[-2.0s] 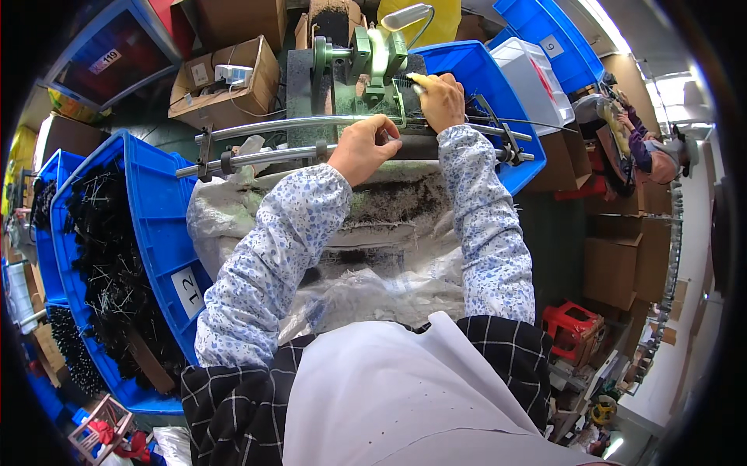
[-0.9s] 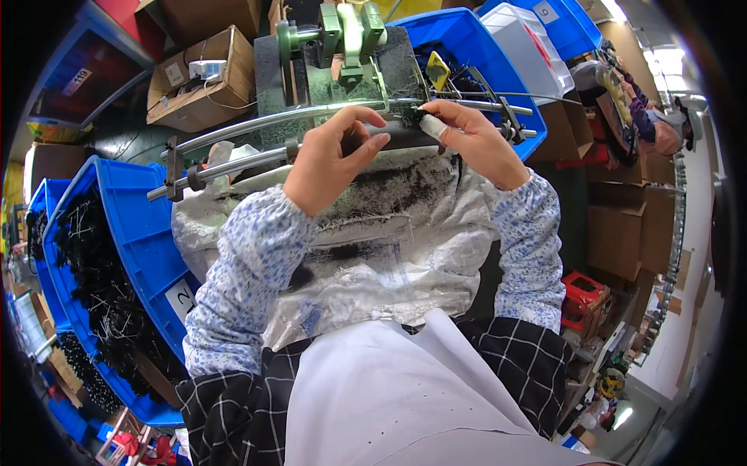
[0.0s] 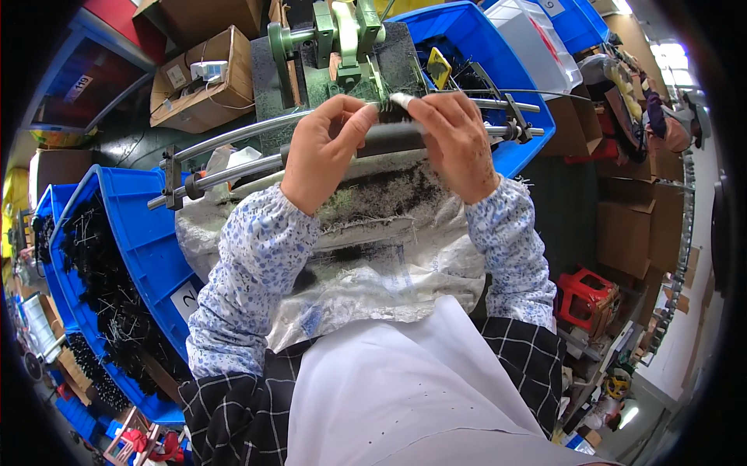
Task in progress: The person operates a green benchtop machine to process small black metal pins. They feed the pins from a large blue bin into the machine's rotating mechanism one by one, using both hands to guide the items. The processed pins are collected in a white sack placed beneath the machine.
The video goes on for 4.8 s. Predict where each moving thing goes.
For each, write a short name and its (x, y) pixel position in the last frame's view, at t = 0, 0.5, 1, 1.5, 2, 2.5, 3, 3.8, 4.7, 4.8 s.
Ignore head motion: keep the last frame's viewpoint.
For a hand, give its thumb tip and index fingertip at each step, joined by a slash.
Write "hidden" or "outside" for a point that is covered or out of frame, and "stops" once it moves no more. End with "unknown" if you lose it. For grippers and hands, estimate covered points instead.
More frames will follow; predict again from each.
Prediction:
small black wire-handled brush: (389, 112) (386, 61) (387, 62) (381, 58) (394, 56) (348, 56) (402, 54) hidden hidden hidden
small black wire-handled brush: hidden hidden hidden hidden hidden (336, 324) (271, 205) (368, 164) (387, 64) (385, 61)
left hand: (373, 116)/(370, 118) (386, 142)/(365, 125) (386, 143)/(364, 127) (388, 143)/(365, 126) (372, 147)/(368, 144) (344, 300)/(349, 298) (261, 216)/(262, 191) (366, 182)/(369, 156) (357, 264)/(360, 252) (356, 266)/(358, 252)
right hand: (421, 120)/(405, 95) (405, 65)/(397, 54) (403, 64)/(398, 54) (399, 59)/(388, 50) (412, 77)/(420, 55) (367, 72)/(370, 64) (428, 54)/(426, 47) (397, 160)/(391, 142) (403, 67)/(399, 57) (403, 64)/(396, 55)

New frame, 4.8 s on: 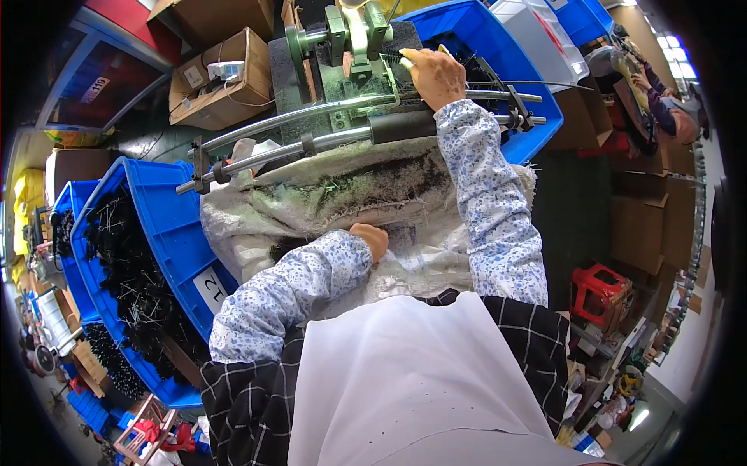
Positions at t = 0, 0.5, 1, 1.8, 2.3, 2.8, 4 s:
small black wire-handled brush: (393, 58) (398, 53) (366, 56) hidden hidden hidden hidden
small black wire-handled brush: hidden (379, 230) (345, 208) (353, 137) (398, 54) (399, 57) (363, 57)
left hand: (371, 252)/(374, 239) (365, 244)/(374, 232) (339, 217)/(352, 205) (346, 151)/(348, 124) (308, 266)/(318, 250) (302, 258)/(314, 243) (326, 214)/(338, 195)
right hand: (410, 60)/(403, 52) (416, 65)/(421, 51) (387, 65)/(391, 60) (374, 136)/(371, 122) (420, 59)/(418, 55) (417, 58)/(413, 49) (382, 67)/(385, 55)

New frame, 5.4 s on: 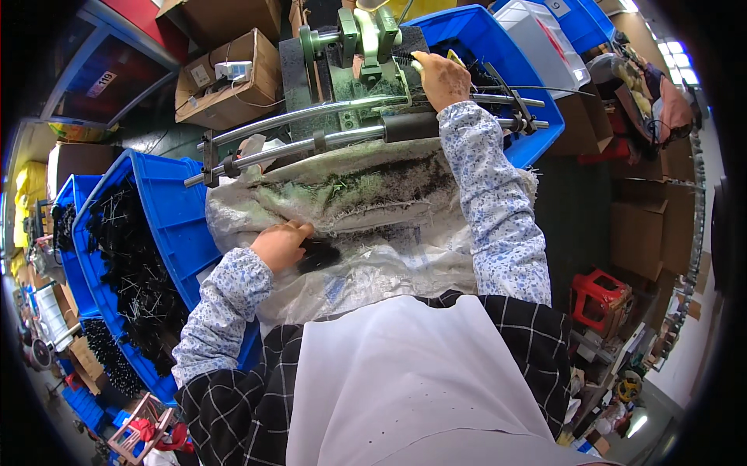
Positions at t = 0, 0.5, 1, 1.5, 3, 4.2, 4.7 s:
small black wire-handled brush: (403, 58) (405, 58) (368, 58) (415, 57) hidden hidden hidden
small black wire-handled brush: hidden (326, 206) (335, 194) (333, 170) (399, 59) (407, 54) (373, 59)
small black wire-handled brush: hidden hidden hidden hidden (304, 232) (314, 203) (332, 192)
left hand: (301, 252)/(307, 234) (327, 216)/(334, 202) (332, 207)/(342, 191) (326, 181)/(334, 164) (301, 243)/(308, 226) (317, 219)/(318, 194) (325, 206)/(337, 185)
right hand: (420, 63)/(416, 54) (423, 65)/(428, 48) (384, 69)/(387, 58) (443, 53)/(438, 49) (416, 63)/(412, 53) (425, 71)/(429, 52) (391, 68)/(395, 62)

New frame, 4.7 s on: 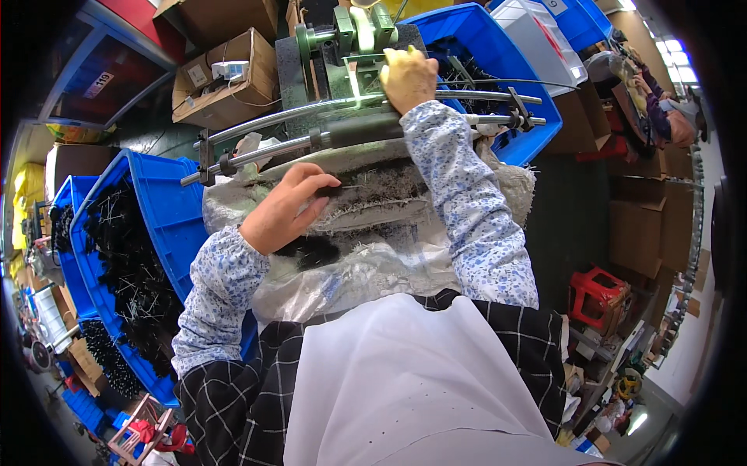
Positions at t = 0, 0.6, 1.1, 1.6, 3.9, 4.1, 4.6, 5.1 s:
small black wire-handled brush: (328, 190) (334, 166) (399, 62) (395, 56) hidden hidden hidden hidden
small black wire-handled brush: hidden hidden hidden hidden (354, 192) (392, 110) (398, 58) (391, 53)
left hand: (321, 204)/(333, 183) (325, 179)/(333, 160) (320, 230)/(322, 211) (315, 273)/(320, 249) (360, 206)/(364, 180) (338, 205)/(333, 167) (258, 224)/(237, 204) unknown
right hand: (387, 65)/(391, 60) (479, 47)/(483, 37) (416, 74)/(410, 65) (411, 60)/(406, 52) (380, 183)/(380, 177) (411, 114)/(404, 106) (417, 62)/(411, 56) (413, 61)/(408, 46)

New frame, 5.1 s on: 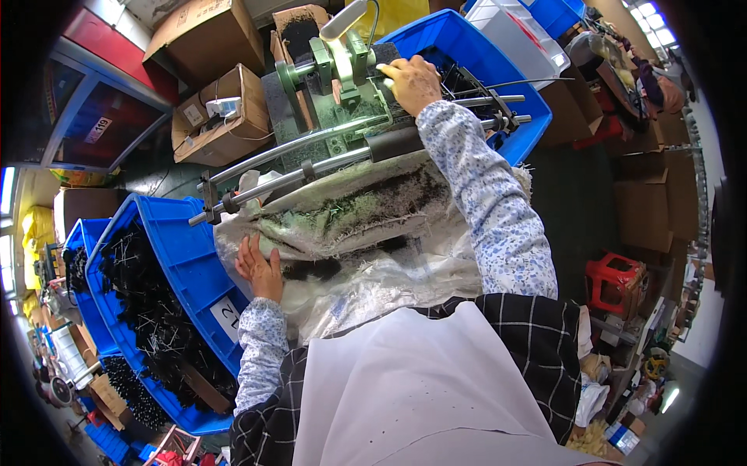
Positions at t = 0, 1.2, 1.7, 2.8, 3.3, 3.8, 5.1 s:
white woven sack: (368, 245) (368, 245) (368, 245) (368, 245) (368, 245) (366, 245) (273, 338)
right hand: (393, 80)/(387, 66) (420, 66)/(413, 65) (559, 107)/(566, 108) (478, 96)/(456, 89) (513, 120)/(509, 117) (448, 317)/(441, 291) (297, 288)/(282, 282)

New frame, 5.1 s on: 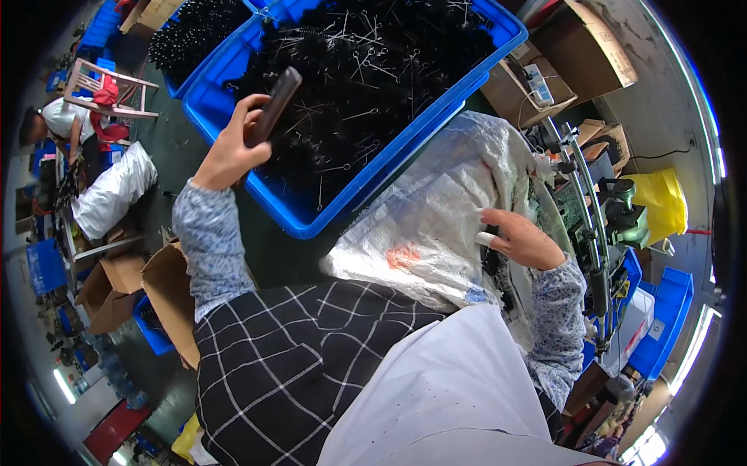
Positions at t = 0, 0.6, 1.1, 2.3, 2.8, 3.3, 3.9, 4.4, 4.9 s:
dark smartphone: (273, 107) (340, 166) (301, 135) (353, 181) (353, 181) (353, 181) hidden hidden hidden
bunch of black wire-handled brushes: (333, 116) (333, 116) (333, 116) (329, 107) (324, 108) (329, 109) (343, 119) (344, 111) (346, 110)
left hand: (269, 149)/(269, 101) (309, 193)/(339, 155) (289, 163)/(308, 110) (248, 79)/(258, 89) (261, 75)/(278, 96) (251, 91)/(276, 82) (274, 96)/(300, 91) unknown
right hand: (488, 240)/(481, 215) (441, 226)/(432, 204) (331, 172)/(339, 143) (388, 68)/(420, 72) (367, 75)/(413, 70) (369, 70)/(411, 74) (387, 78)/(407, 81) (397, 71)/(402, 80) (399, 70)/(396, 76)

